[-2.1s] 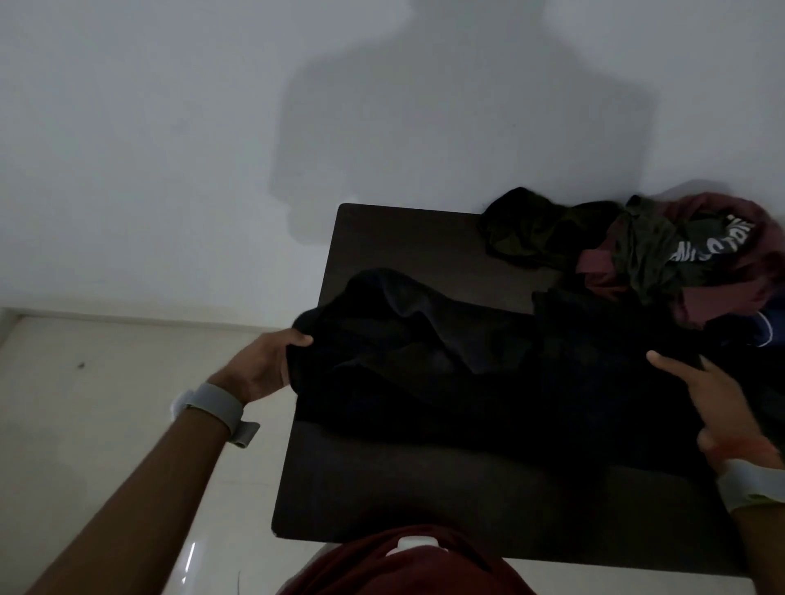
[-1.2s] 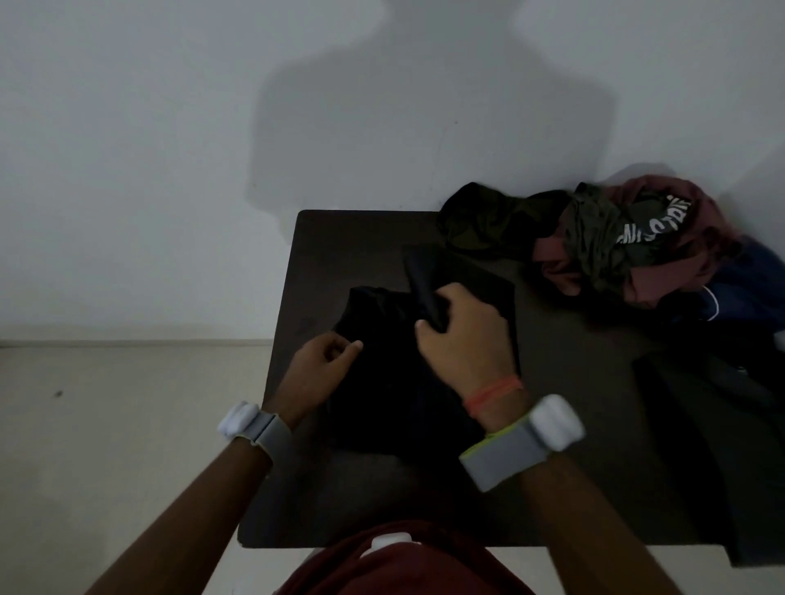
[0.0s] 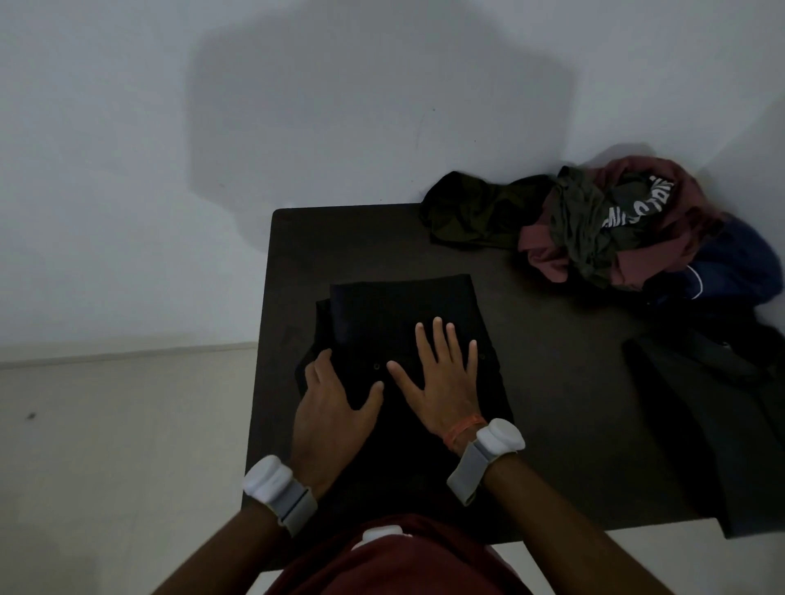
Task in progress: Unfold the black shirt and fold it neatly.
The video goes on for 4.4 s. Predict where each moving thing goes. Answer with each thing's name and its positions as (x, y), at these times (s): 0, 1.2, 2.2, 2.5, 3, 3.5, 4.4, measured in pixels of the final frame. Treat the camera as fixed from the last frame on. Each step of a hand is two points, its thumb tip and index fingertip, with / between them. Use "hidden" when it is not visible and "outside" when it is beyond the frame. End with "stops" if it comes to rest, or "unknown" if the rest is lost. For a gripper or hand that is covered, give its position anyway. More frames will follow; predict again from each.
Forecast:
black button-up shirt: (399, 374) (394, 378) (393, 378) (398, 379) (399, 381) (399, 384) (462, 347)
left hand: (379, 382)/(331, 349) (328, 333)/(283, 324) (329, 366)/(322, 356) (318, 362)/(306, 398) (321, 327)/(306, 315) (314, 333)/(310, 344) (409, 304)/(430, 316)
right hand: (395, 363)/(422, 323) (458, 320)/(471, 311) (442, 316)/(450, 305) (452, 293)/(449, 297) (459, 307)/(456, 319) (465, 311)/(472, 332) (424, 289)/(430, 263)

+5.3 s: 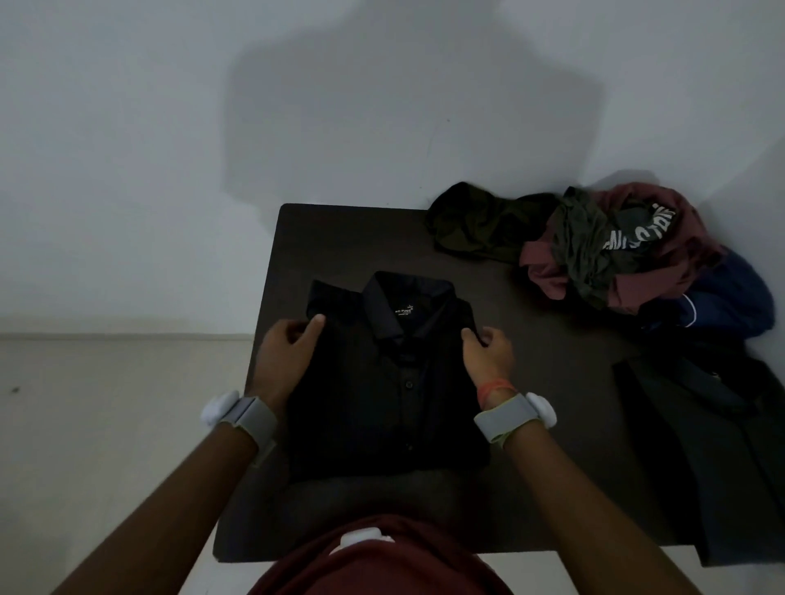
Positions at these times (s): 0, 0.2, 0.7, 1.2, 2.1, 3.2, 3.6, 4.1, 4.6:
black button-up shirt: (390, 378) (390, 379) (376, 388) (379, 388) (420, 407) (735, 449) (767, 460) (769, 462) (754, 457)
left hand: (323, 317)/(315, 331) (339, 320)/(332, 326) (299, 357)/(286, 348) (288, 336)/(297, 358) (383, 357)/(380, 348) (687, 437)/(666, 418) (703, 446)/(688, 423) (691, 387)/(660, 382) (653, 406)/(650, 400)
right hand: (463, 328)/(470, 333) (453, 319)/(453, 335) (425, 320)/(436, 327) (435, 326)/(433, 334) (472, 362)/(477, 353) outside outside (740, 412)/outside (744, 409)/outside

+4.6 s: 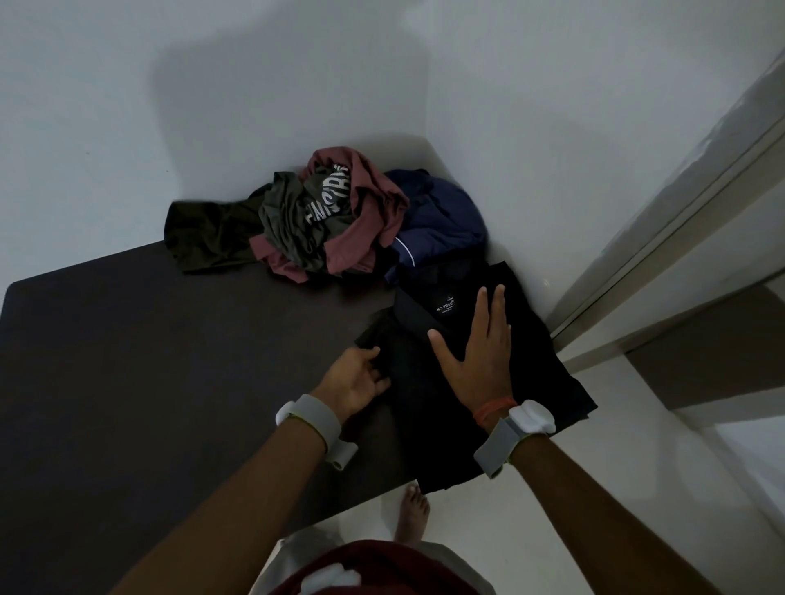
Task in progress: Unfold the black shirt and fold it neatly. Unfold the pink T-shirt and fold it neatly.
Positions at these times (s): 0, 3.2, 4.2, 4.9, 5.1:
black button-up shirt: (451, 371) (460, 386) stops
pink T-shirt: (359, 223) (225, 390) (246, 390) (221, 372) (235, 345)
left hand: (382, 354)/(387, 348) (134, 370)/(132, 375) (237, 374)/(239, 364) (219, 302)/(199, 286) (162, 320)/(159, 316)
right hand: (435, 330)/(484, 291) (284, 348)/(310, 307) (287, 291)/(271, 278) (254, 251)/(223, 244) (259, 228)/(241, 225)

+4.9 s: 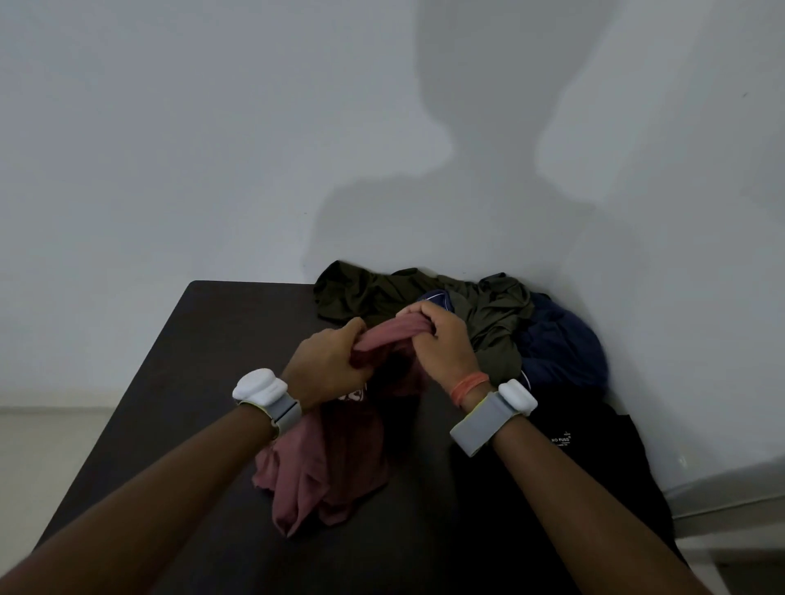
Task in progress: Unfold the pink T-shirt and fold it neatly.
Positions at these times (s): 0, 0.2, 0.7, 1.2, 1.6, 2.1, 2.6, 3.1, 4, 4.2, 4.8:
pink T-shirt: (343, 423) (364, 405) (360, 391) (291, 454) outside outside hidden hidden outside outside (166, 342)
left hand: (378, 366)/(364, 345) (332, 365)/(328, 360) (265, 334)/(270, 328) (123, 411)/(125, 399) outside outside unknown
right hand: (422, 334)/(401, 321) (433, 318)/(421, 311) (452, 309)/(446, 305) (458, 385)/(440, 350) outside outside outside outside outside outside (416, 188)/(394, 183)

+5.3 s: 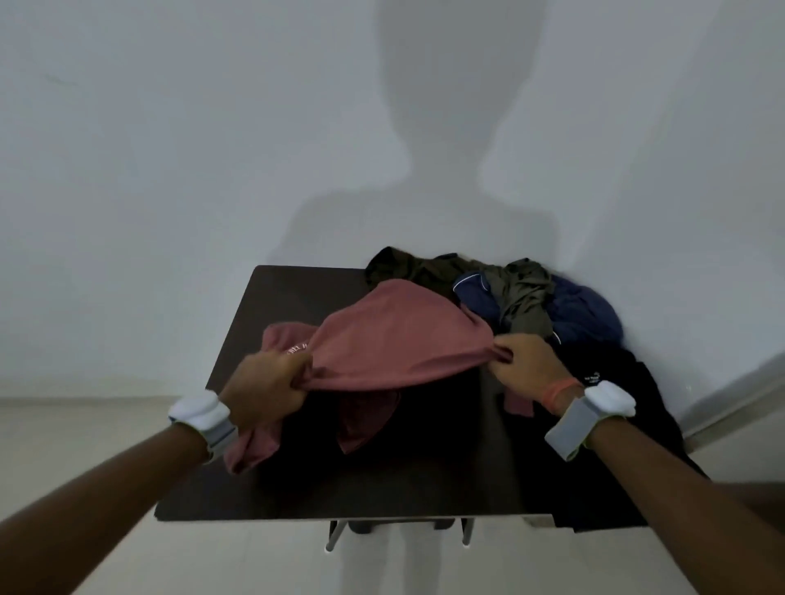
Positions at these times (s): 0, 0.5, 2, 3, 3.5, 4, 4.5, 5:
pink T-shirt: (374, 350) (378, 391) (350, 433) (370, 419) (358, 417) (363, 424) (371, 437) (364, 420)
left hand: (304, 395)/(305, 378) (300, 460)/(298, 424) (191, 508)/(227, 487) (298, 342)/(299, 341) (343, 354)/(331, 345) (340, 351)/(330, 375) (364, 376)/(355, 382) (343, 328)/(338, 333)
right hand: (489, 371)/(501, 373) (484, 450)/(493, 452) (474, 491)/(475, 472) (420, 355)/(416, 357) (366, 345)/(362, 306) (392, 359)/(405, 357) (390, 357)/(407, 377) (388, 336)/(391, 346)

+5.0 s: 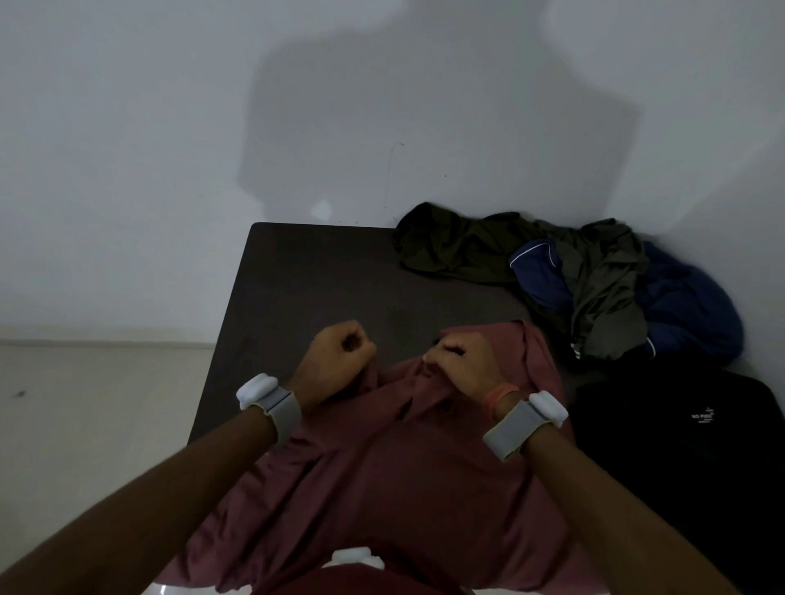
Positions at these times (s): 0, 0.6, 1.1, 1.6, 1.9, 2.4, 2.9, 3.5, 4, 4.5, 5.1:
pink T-shirt: (399, 472) (384, 431) (388, 436) (375, 435) (367, 434) (360, 431) (360, 430) (358, 434) (343, 450) (340, 461) (353, 477)
left hand: (369, 341)/(363, 349) (329, 274)/(307, 264) (323, 354)/(300, 354) (208, 309)/(201, 315) (233, 341)/(208, 340) (195, 358)/(191, 367) (212, 380)/(215, 382) (166, 400)/(170, 406) (189, 465)/(181, 486) (128, 484)/(144, 513) outside
right hand: (429, 348)/(432, 362) (447, 318)/(442, 304) (498, 358)/(515, 339) (494, 357)/(520, 331) (471, 347)/(488, 320) (463, 349)/(467, 318) (414, 387)/(422, 356) (399, 421)/(415, 386) (385, 494)/(405, 458) (432, 526)/(447, 491) (447, 550)/(456, 511)

